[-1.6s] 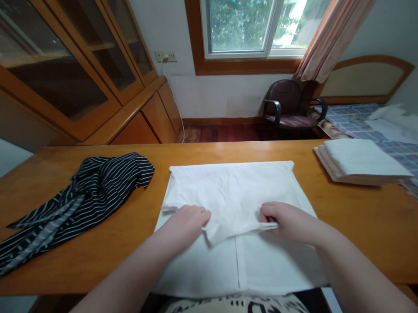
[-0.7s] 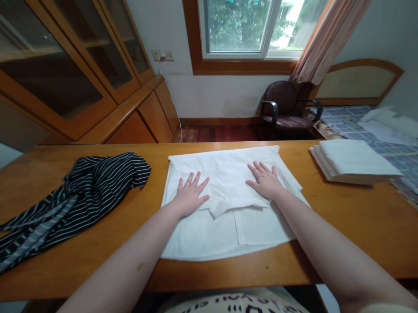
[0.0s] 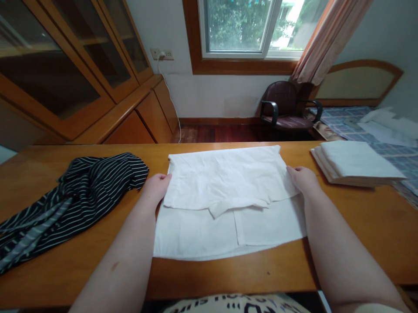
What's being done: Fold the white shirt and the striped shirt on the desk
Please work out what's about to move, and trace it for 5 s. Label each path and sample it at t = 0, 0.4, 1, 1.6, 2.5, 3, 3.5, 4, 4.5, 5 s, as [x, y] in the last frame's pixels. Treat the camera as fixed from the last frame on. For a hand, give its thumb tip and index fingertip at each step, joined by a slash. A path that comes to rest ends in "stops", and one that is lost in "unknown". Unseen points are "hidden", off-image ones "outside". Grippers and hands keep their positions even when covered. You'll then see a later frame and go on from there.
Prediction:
left hand: [171, 175]/[169, 180] [170, 175]/[169, 179] [165, 175]/[164, 177] [164, 176]/[164, 178] [194, 186]/[189, 170] [194, 192]/[185, 171] [193, 192]/[185, 171] [205, 180]/[194, 164] [228, 160]/[219, 151] [183, 161]/[176, 153]
right hand: [288, 167]/[291, 173] [287, 167]/[288, 175] [287, 170]/[285, 174] [287, 173]/[284, 179] [262, 175]/[266, 163] [248, 177]/[255, 159] [219, 163]/[223, 151] unknown

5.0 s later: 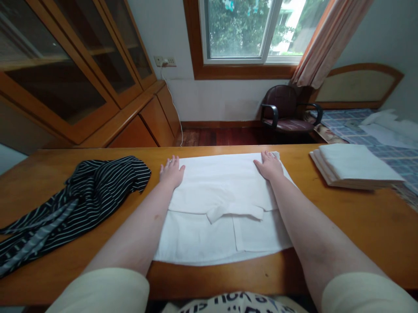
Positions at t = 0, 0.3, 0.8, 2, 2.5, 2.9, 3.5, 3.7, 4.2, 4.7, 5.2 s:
white shirt: [228, 206] [228, 206] [228, 206] [228, 206] [230, 204] [231, 204] [230, 204] [231, 204] [232, 205] [232, 195] [231, 193]
left hand: [183, 164]/[177, 156] [184, 164]/[177, 155] [184, 164]/[177, 156] [187, 187]/[176, 175] [170, 172]/[169, 167] [163, 170]/[165, 167] [173, 177]/[173, 170] [171, 177]/[171, 169] [169, 178]/[168, 168] [172, 175]/[167, 166] [174, 181]/[168, 172]
right hand: [256, 160]/[263, 152] [252, 161]/[255, 154] [257, 182]/[263, 170] [264, 182]/[273, 171] [282, 169]/[284, 164] unknown

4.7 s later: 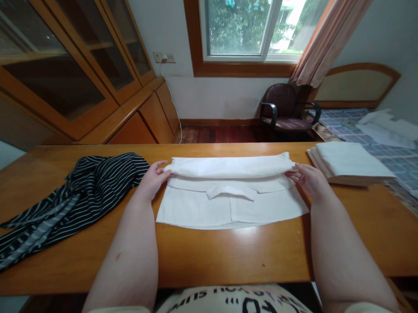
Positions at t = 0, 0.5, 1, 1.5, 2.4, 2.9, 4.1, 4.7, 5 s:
white shirt: [231, 190] [230, 188] [230, 187] [230, 188] [230, 181] stops
left hand: [172, 171]/[167, 162] [174, 177]/[169, 169] [172, 174]/[172, 171] [173, 174]/[173, 172] [157, 161]/[167, 163] [163, 167]/[168, 161] [176, 181]/[179, 175] [174, 176]/[174, 177] [171, 175]/[168, 177]
right hand: [293, 165]/[293, 168] [282, 174]/[291, 177] [286, 174]/[289, 170] [282, 171]/[282, 168] [284, 172]/[287, 164] [286, 170]/[291, 164] [292, 164]/[291, 170] [289, 168]/[289, 171] [287, 169]/[288, 173]

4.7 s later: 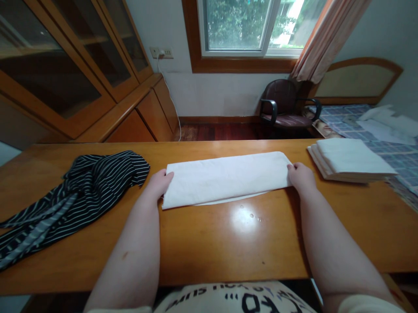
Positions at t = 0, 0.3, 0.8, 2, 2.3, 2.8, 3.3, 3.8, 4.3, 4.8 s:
right hand: [289, 166]/[290, 168] [287, 167]/[288, 171] [284, 169]/[288, 175] [256, 171]/[266, 159] [206, 182]/[205, 169] [266, 159]/[273, 151] [265, 159]/[272, 152] [266, 158]/[275, 152] [194, 186]/[201, 169] unknown

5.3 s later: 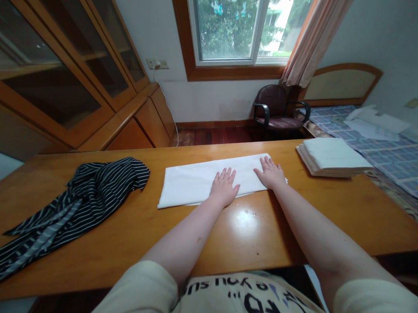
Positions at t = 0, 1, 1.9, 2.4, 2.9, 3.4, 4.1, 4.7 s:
white shirt: [219, 180] [219, 180] [221, 181] [221, 180] [238, 179] [238, 180] [221, 185] [225, 183]
right hand: [255, 168]/[262, 158] [212, 182]/[219, 165] [201, 197]/[211, 177] [202, 214]/[210, 180] [200, 218]/[197, 194] [207, 220]/[207, 192] [235, 183]/[234, 182] [244, 175]/[243, 182]

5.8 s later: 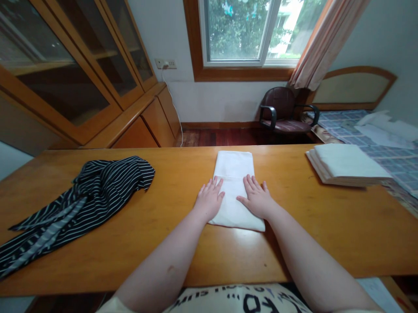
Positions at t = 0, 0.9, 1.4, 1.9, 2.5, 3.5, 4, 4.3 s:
left hand: [224, 193]/[223, 180] [232, 227]/[226, 183] [217, 188]/[219, 181] [215, 181]/[215, 172] [214, 180]/[215, 172] [213, 205]/[208, 215] [213, 224]/[209, 231] [208, 221]/[202, 231]
right hand: [238, 195]/[244, 178] [243, 229]/[237, 185] [243, 190]/[239, 182] [254, 178]/[254, 181] [249, 179]/[249, 177] [240, 187]/[234, 182] stops

